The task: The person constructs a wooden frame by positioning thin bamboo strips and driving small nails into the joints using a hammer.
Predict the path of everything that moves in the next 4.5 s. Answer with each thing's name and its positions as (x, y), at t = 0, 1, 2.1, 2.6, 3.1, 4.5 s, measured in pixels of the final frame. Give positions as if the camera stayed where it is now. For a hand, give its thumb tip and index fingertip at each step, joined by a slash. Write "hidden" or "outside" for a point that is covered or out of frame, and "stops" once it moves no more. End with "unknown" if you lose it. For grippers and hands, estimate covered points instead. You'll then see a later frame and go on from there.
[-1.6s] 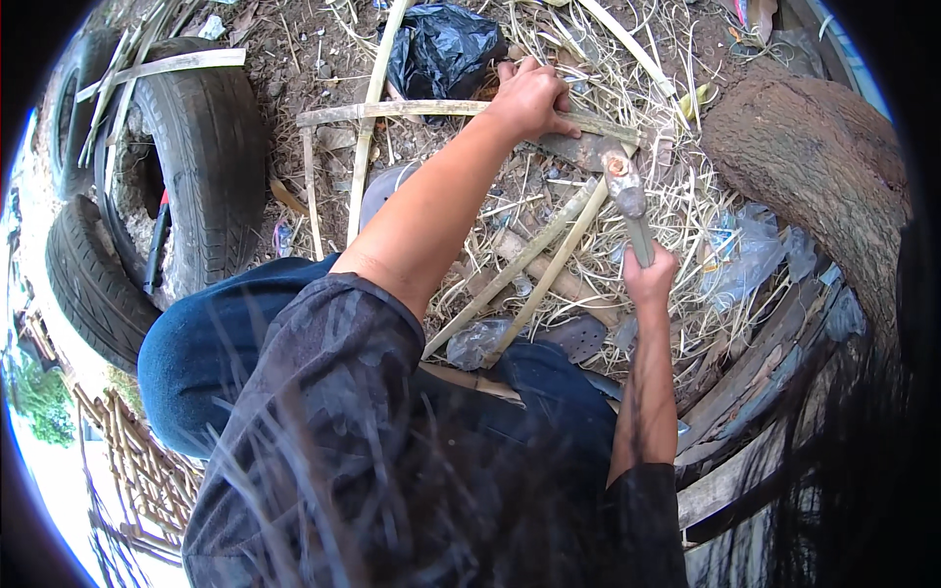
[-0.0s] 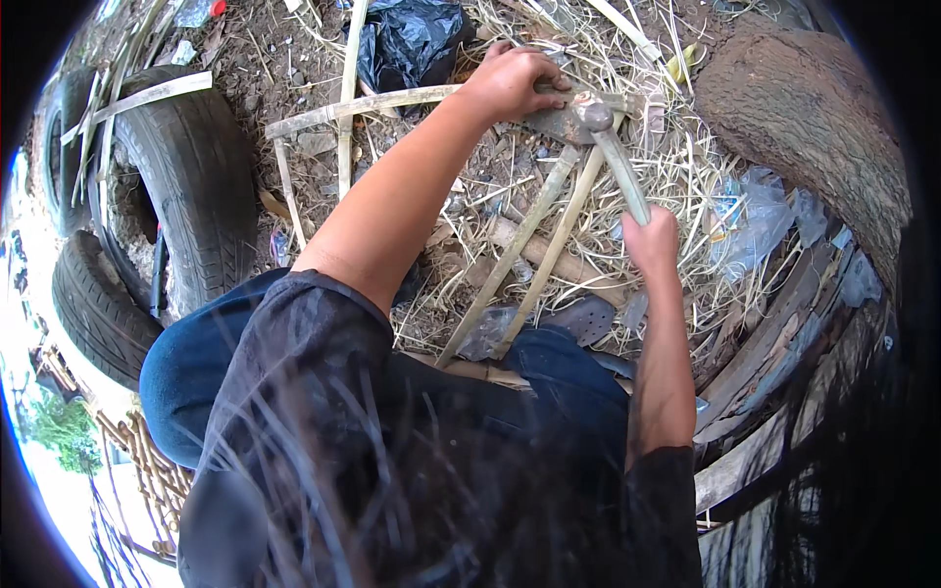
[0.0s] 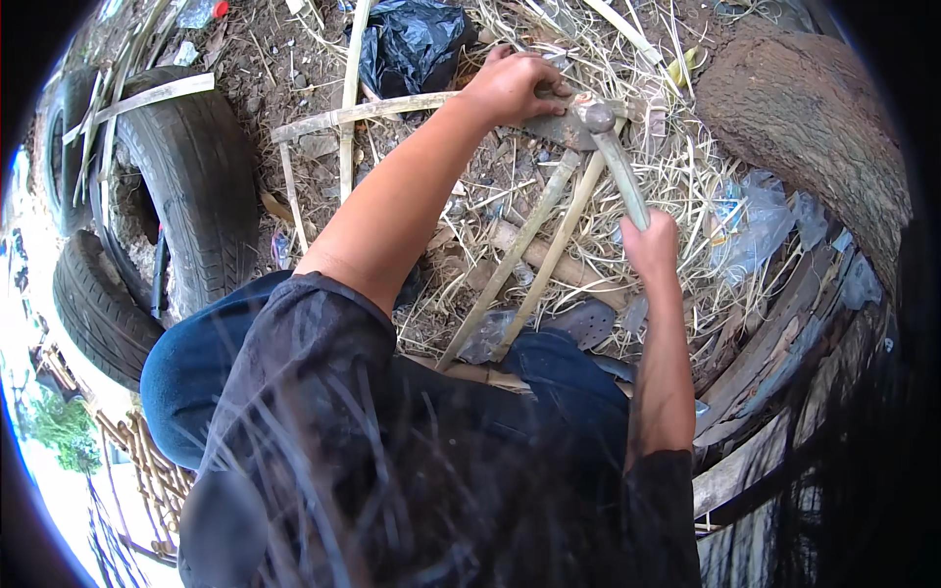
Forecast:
hammer with pale wooden handle: (619, 169) (695, 288) (661, 310) stops
nailed bamboo strip frame: (445, 100) (513, 89) (568, 568) outside (519, 576) (517, 71)
short greenish bamboo strip: (510, 260) (510, 260) (510, 260) (510, 260) (525, 245) (536, 213)
left hand: (555, 109)/(558, 85) (594, 113)/(580, 88) (573, 576)/(556, 566) outside outside/(475, 583) (592, 124)/(596, 101)
right hand: (630, 215)/(635, 229) (700, 328)/(705, 332) (671, 361)/(678, 353) (635, 322)/(656, 303) (545, 223)/(557, 223) (652, 155)/(606, 149)

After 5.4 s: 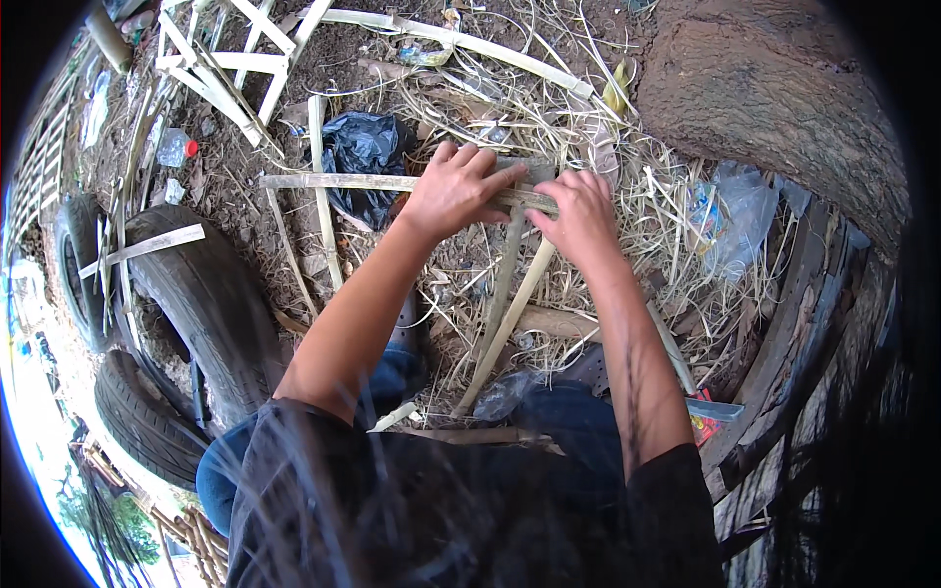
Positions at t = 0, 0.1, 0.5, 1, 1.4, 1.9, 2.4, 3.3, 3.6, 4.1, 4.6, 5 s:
left hand: (509, 206)/(520, 168) (510, 217)/(497, 194) (509, 276)/(502, 284) (511, 279)/(510, 290) (506, 276)/(513, 289) (506, 276)/(503, 285) (514, 253)/(496, 241) (525, 234)/(491, 191) (522, 235)/(492, 190) (522, 238)/(494, 177) (522, 238)/(492, 179) (507, 229)/(488, 193)

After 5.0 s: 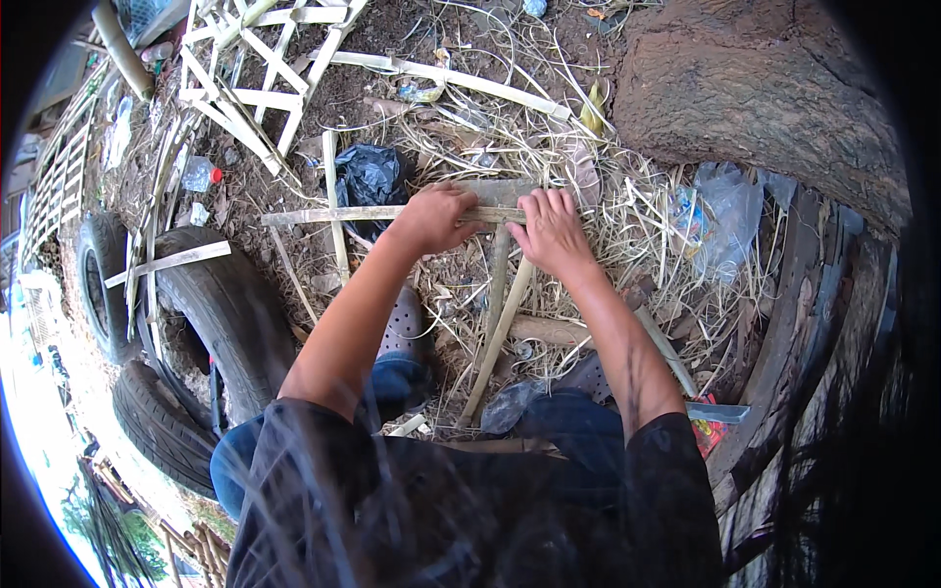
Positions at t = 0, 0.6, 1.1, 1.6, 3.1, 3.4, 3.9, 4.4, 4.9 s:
hammer with pale wooden handle: (657, 338) (657, 338) (650, 329) (660, 331) (649, 295) (600, 303) (650, 307) (637, 306) (658, 298)
left hand: (483, 233)/(468, 205) (476, 215)/(453, 221) (476, 216)/(456, 221) (484, 215)/(465, 216) (472, 213)/(450, 208) (469, 216)/(445, 211) (463, 216)/(435, 215) (462, 214)/(443, 210) (458, 216)/(433, 213)
right hand: (509, 223)/(526, 203) (603, 295)/(620, 268) (659, 355)/(672, 339) (669, 359)/(679, 346) (645, 322)/(657, 320) (608, 329)/(617, 321) (649, 335)/(656, 332) (637, 331)/(647, 312) (660, 320)/(670, 312)

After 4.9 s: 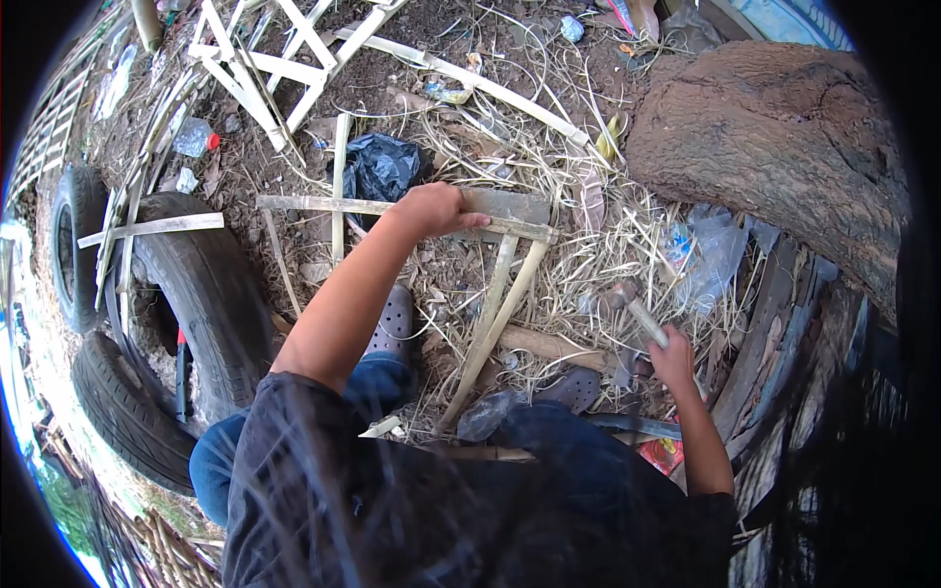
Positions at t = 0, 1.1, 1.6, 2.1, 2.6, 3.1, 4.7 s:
hammer with pale wooden handle: (647, 320) (547, 278) (545, 279) (558, 289) (576, 297) (537, 286) (539, 273)
short greenish bamboo strip: (491, 306) (491, 306) (491, 306) (491, 306) (491, 306) (473, 302) (466, 302)
left hand: (489, 225)/(458, 218) (485, 222)/(457, 215) (485, 218)/(447, 213) (488, 224)/(454, 214) (478, 228)/(456, 242) (492, 272)/(499, 284) (479, 266)/(477, 287)
right hand: (654, 341)/(662, 335) (563, 297)/(575, 295) (564, 296)/(574, 288) (572, 308)/(583, 299) (587, 315)/(600, 312) (546, 303)/(562, 303) (549, 288)/(559, 284)

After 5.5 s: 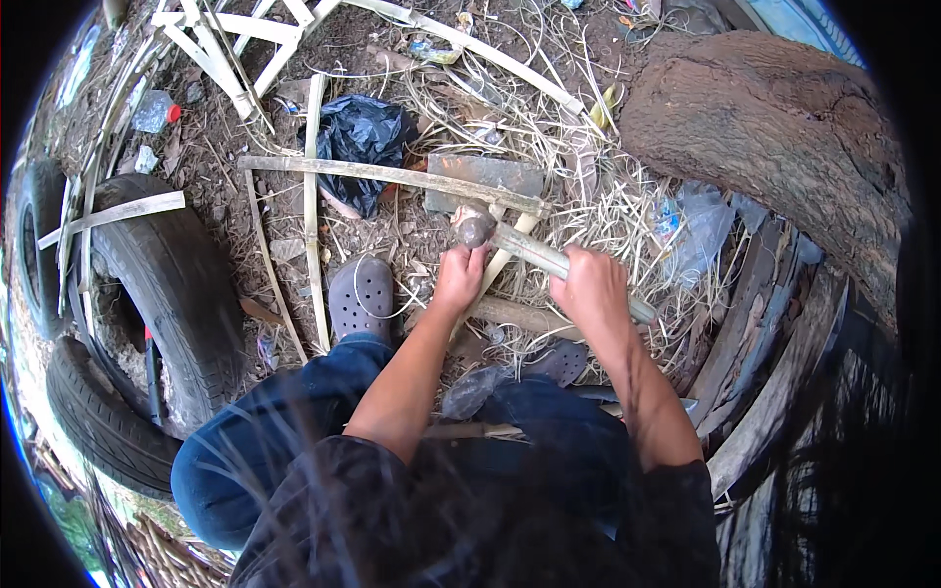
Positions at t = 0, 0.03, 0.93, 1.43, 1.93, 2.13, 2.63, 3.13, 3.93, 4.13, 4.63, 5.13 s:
hammer with pale wooden handle: (540, 256) (543, 251) (539, 271) (556, 262) (556, 269) (564, 256) (554, 267) (566, 243) (551, 259) (557, 249) (560, 243) (542, 228)
short greenish bamboo strip: (465, 279) (466, 280) (468, 288) (481, 284) (478, 295) (483, 284) (478, 290) (480, 274) (471, 279) (486, 276) (489, 270) (482, 258)
left hand: (484, 243)/(484, 259) (485, 241)/(485, 255) (480, 247)/(478, 257) (493, 252)/(494, 260) (494, 261)/(491, 277) (497, 251)/(495, 260) (495, 247)/(487, 256) (495, 247)/(493, 247) (493, 240)/(489, 248) (499, 238)/(496, 251) (502, 234)/(501, 251) (495, 222)/(488, 238)
right hand: (562, 273)/(570, 266) (562, 270)/(571, 264) (557, 273)/(559, 262) (572, 275)/(576, 270) (578, 287)/(578, 277) (582, 271)/(587, 266) (580, 267)/(581, 259) (578, 257)/(585, 252) (578, 261)/(580, 254) (580, 256)/(585, 249) (579, 262)/(583, 253) (564, 243)/(568, 244)

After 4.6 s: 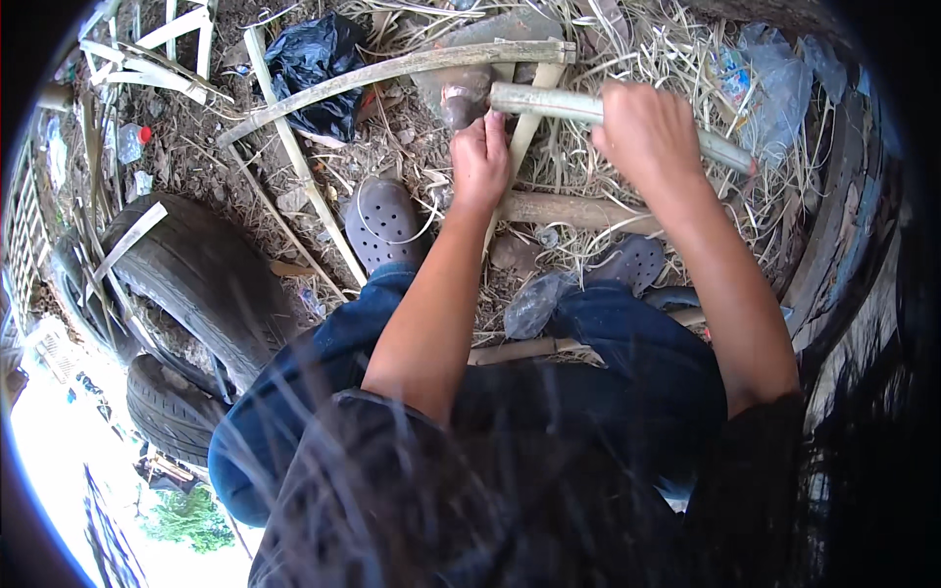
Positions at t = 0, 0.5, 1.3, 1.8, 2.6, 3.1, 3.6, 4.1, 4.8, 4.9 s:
hammer with pale wooden handle: (573, 107) (532, 90) (528, 93) (509, 109) (532, 58) (463, 96) (512, 115) (733, 200) hidden hidden
nailed bamboo strip frame: (394, 66) (394, 66) (394, 66) (394, 66) (394, 66) (394, 66) (394, 66) (322, 53) hidden hidden
short greenish bamboo strip: (490, 165) (473, 152) (472, 159) (460, 159) (462, 142) (451, 146) (450, 147) (442, 143) (713, 493) (722, 539)
left hand: (494, 114)/(504, 135) (475, 101)/(479, 123) (471, 109)/(476, 129) (461, 103)/(468, 112) (462, 95)/(468, 114) (447, 95)/(457, 107) (458, 89)/(458, 101) (448, 93)/(449, 117) (766, 493)/(769, 432) (788, 533)/(749, 508)
right hand: (611, 132)/(614, 118) (576, 106)/(582, 106) (581, 98)/(586, 98) (572, 111)/(578, 101) (580, 80)/(585, 74) (528, 81)/(534, 72) (565, 125)/(574, 111) (747, 232)/(757, 231) (820, 379)/(845, 278) unknown

